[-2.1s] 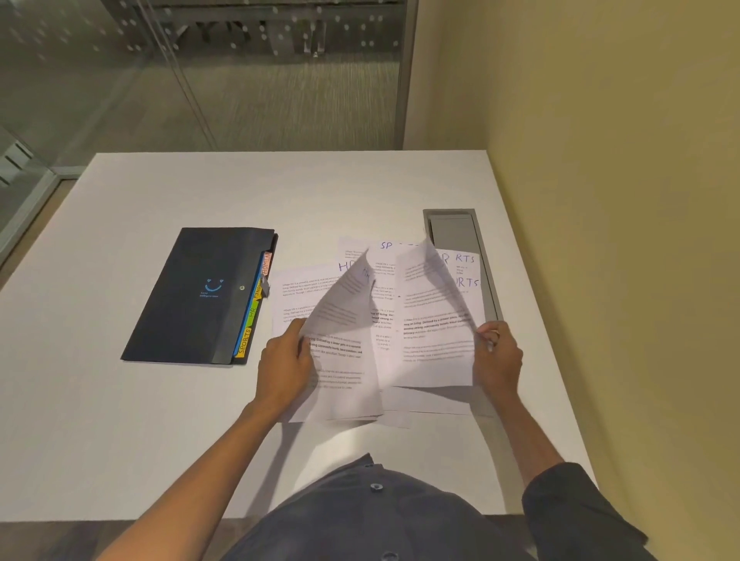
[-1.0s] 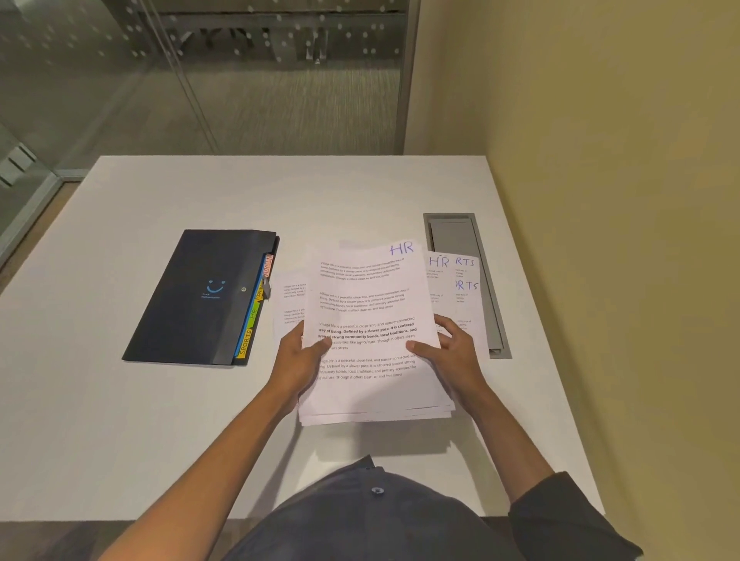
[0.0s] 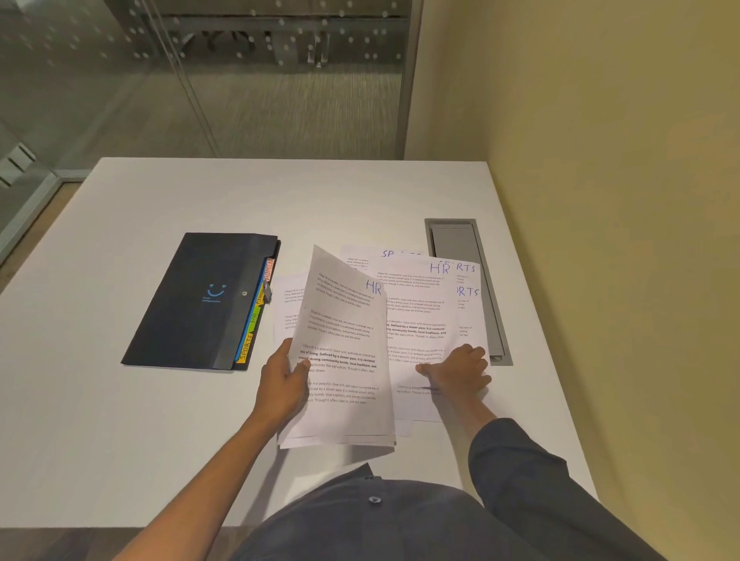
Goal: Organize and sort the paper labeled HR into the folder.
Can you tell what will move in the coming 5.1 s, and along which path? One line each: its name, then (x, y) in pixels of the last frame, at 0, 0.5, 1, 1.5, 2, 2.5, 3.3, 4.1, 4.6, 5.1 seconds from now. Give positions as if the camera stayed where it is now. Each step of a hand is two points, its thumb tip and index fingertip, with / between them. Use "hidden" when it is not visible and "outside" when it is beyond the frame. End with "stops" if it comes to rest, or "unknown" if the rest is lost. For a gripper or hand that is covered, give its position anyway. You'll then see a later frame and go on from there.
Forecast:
stack of HR papers: (339, 356) (334, 353) (347, 338) (381, 349) (380, 353) (331, 354) (237, 346) (236, 342) (261, 346) (311, 332)
sheet labeled HR: (416, 330) (421, 325) (462, 307) (395, 330) hidden hidden hidden hidden hidden hidden
sheet labeled HR: (288, 307) (288, 307) (288, 307) (288, 307) (288, 307) (288, 307) (288, 307) (311, 320) (392, 339) (438, 322)
sheet labeled SPORTS: hidden hidden hidden hidden hidden hidden hidden (291, 408) (350, 439) (350, 439)
left hand: (309, 358)/(309, 339) (306, 356)/(306, 338) (317, 344)/(317, 326) (337, 328)/(346, 314) (339, 357)/(343, 335) (296, 367)/(299, 348) (202, 363)/(204, 345) (208, 346)/(212, 337) (232, 356)/(237, 341) (277, 341)/(282, 322)
right hand: (420, 365)/(463, 357) (446, 343)/(455, 335) (502, 342)/(509, 322) (445, 363)/(443, 343) (419, 366)/(414, 355) (387, 349)/(385, 357) (332, 358)/(380, 345) (385, 328)/(385, 333) (455, 343)/(452, 337) (488, 350)/(485, 339)

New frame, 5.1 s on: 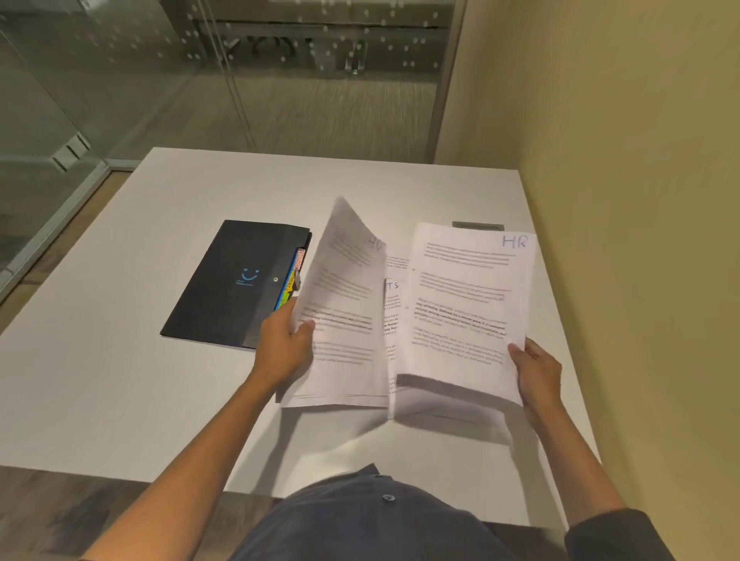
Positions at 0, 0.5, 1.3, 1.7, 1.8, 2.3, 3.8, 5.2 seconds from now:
stack of HR papers: (341, 315) (393, 315) (400, 310) (404, 324) (409, 318) (414, 322) (405, 314) (432, 298)
sheet labeled HR: (466, 310) (394, 322) hidden hidden hidden hidden hidden hidden
left hand: (309, 320)/(314, 303) (332, 302)/(347, 300) (367, 313)/(372, 299) (379, 289)/(383, 280) (381, 280)/(386, 273) (391, 273)/(401, 269) (352, 300)/(356, 291) (385, 300)/(390, 290)
right hand: (510, 348)/(507, 338) (444, 333)/(448, 314) (428, 313)/(437, 304) (444, 292)/(450, 285) (448, 287)/(453, 280) (453, 287)/(453, 275) (460, 327)/(466, 314) (515, 257)/(521, 258)

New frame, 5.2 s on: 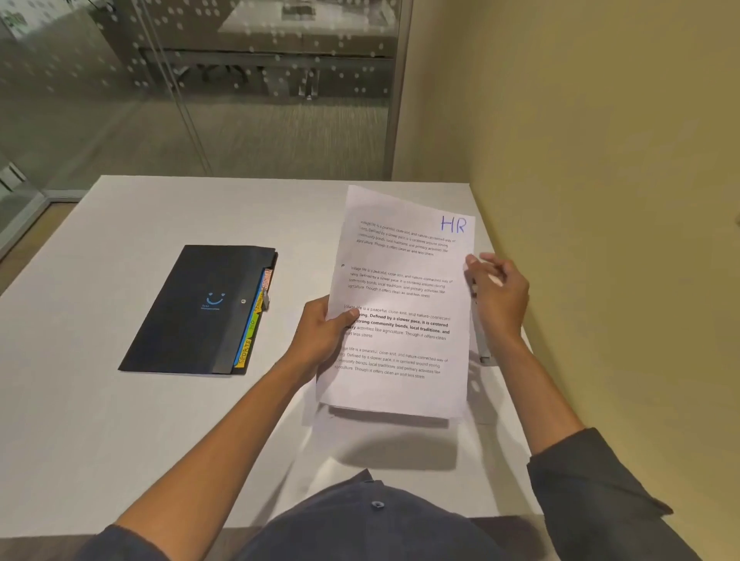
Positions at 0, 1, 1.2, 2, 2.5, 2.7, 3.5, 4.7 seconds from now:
stack of HR papers: (400, 303) (390, 318) (386, 318) (389, 323) (392, 325) (388, 322) (388, 324) (390, 303)
left hand: (356, 309)/(360, 298) (348, 323)/(351, 309) (347, 322)/(349, 309) (348, 327)/(352, 315) (351, 330)/(354, 318) (348, 329)/(352, 318) (345, 330)/(349, 319) (346, 323)/(351, 311)
right hand: (471, 259)/(476, 260) (440, 254)/(437, 252) (447, 240)/(440, 236) (460, 233)/(465, 216) (447, 244)/(445, 252) (468, 234)/(447, 250) (472, 243)/(471, 232) (428, 305)/(423, 297)

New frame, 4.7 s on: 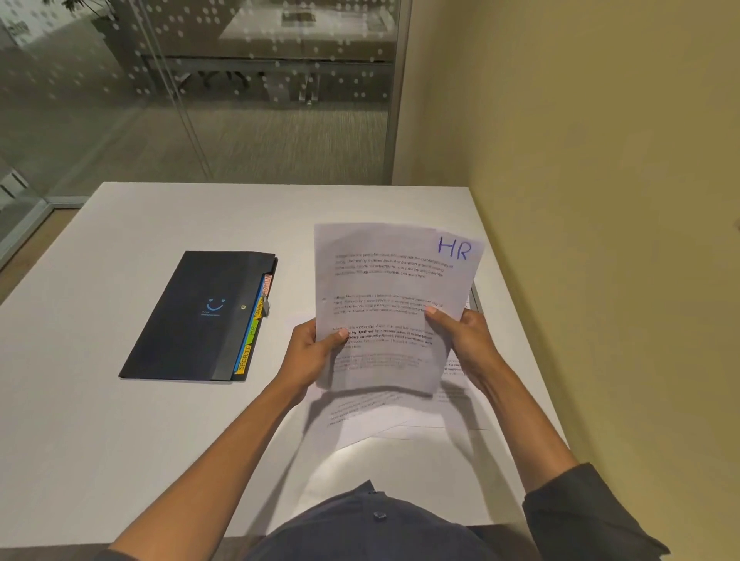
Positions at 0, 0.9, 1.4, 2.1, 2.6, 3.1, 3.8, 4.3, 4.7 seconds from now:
stack of HR papers: (390, 309) (374, 347) (357, 349) (349, 321) (344, 317) (336, 325) (333, 326) (329, 324) (318, 318)
left hand: (345, 329)/(351, 317) (303, 265)/(333, 267) (286, 248)/(307, 245) (294, 341)/(303, 329) (245, 336)/(216, 317) (246, 339)/(227, 304) (244, 343)/(231, 327) (239, 340)/(231, 317) (225, 325)/(233, 292)
right hand: (427, 311)/(422, 303) (416, 333)/(411, 323) (401, 331)/(395, 325) (374, 325)/(377, 321) (366, 319)/(368, 315) (357, 325)/(358, 320) (356, 326)/(357, 322) (351, 324)/(352, 322) (341, 317)/(343, 313)

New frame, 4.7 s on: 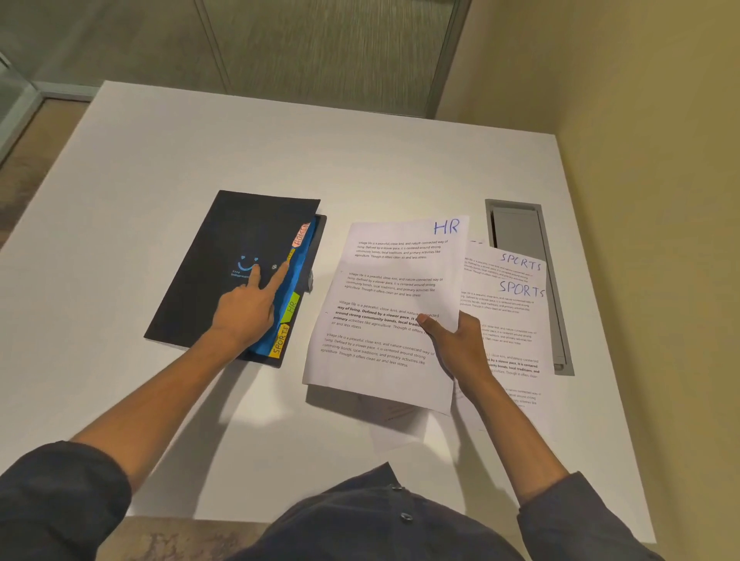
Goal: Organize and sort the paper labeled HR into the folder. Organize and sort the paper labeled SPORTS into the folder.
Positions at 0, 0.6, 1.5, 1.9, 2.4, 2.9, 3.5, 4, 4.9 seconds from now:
black expanding folder with smiley: (238, 275) (275, 288) (315, 285) (295, 281) (271, 282) stops
stack of HR papers: (390, 310) (359, 294) (334, 353) (332, 334) hidden hidden hidden hidden hidden
sheet labeled SPORTS: (393, 430) (393, 430) (393, 430) (393, 430) (414, 361) (445, 373) (497, 379) (439, 370) (449, 400)
left hand: (276, 301)/(284, 261) (307, 319)/(308, 295) (353, 304)/(351, 275) (332, 304)/(334, 275) (391, 398)/(390, 357) (407, 398)/(404, 356) (422, 361)/(424, 345) (379, 356)/(378, 346) (409, 347)/(410, 294)
right hand: (421, 315)/(420, 307) (380, 284)/(383, 275) (341, 285)/(345, 283) (374, 300)/(376, 294) (434, 367)/(471, 348) (467, 357)/(474, 357) (530, 361)/(534, 362) (534, 379)/(556, 377) (535, 364)/(532, 348)

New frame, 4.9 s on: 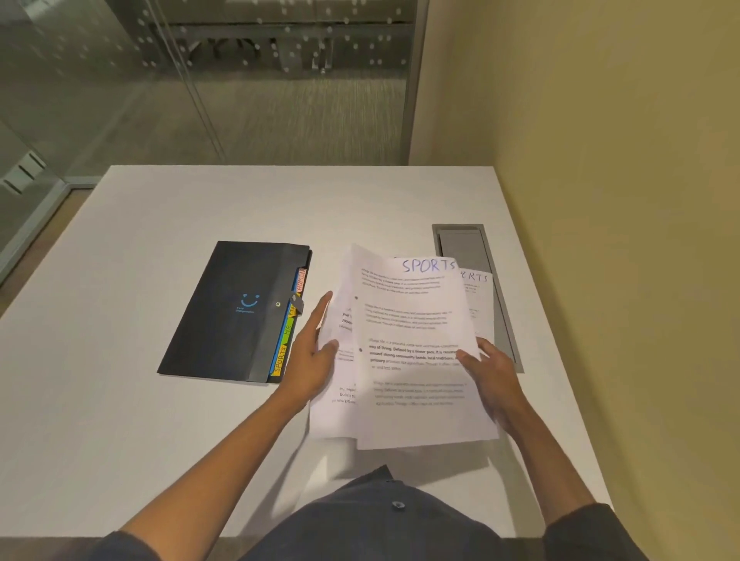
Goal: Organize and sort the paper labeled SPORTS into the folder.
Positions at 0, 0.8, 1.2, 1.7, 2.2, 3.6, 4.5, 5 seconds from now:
sheet labeled SPORTS: (338, 364) (359, 365) (317, 368) (295, 367) (285, 372) (269, 338) (287, 359) (320, 361)
sheet labeled SPORTS: (419, 347) (359, 354) (326, 362) (318, 364) (322, 363) hidden hidden hidden
sheet labeled SPORTS: hidden (417, 333) (401, 364) (397, 367) (399, 364) (376, 364) (335, 345) (345, 366)
left hand: (337, 342)/(332, 295) (319, 369)/(308, 316) (287, 374)/(301, 350) (284, 371)/(302, 351) (288, 371)/(307, 355) (326, 334)/(318, 310) (292, 338)/(295, 309) (301, 362)/(308, 327)
right hand: (456, 351)/(456, 338) (423, 358)/(431, 351) (404, 380)/(444, 362) (408, 382)/(441, 368) (422, 379)/(431, 377) (384, 352)/(384, 342) (367, 344)/(361, 345) (382, 355)/(381, 347)

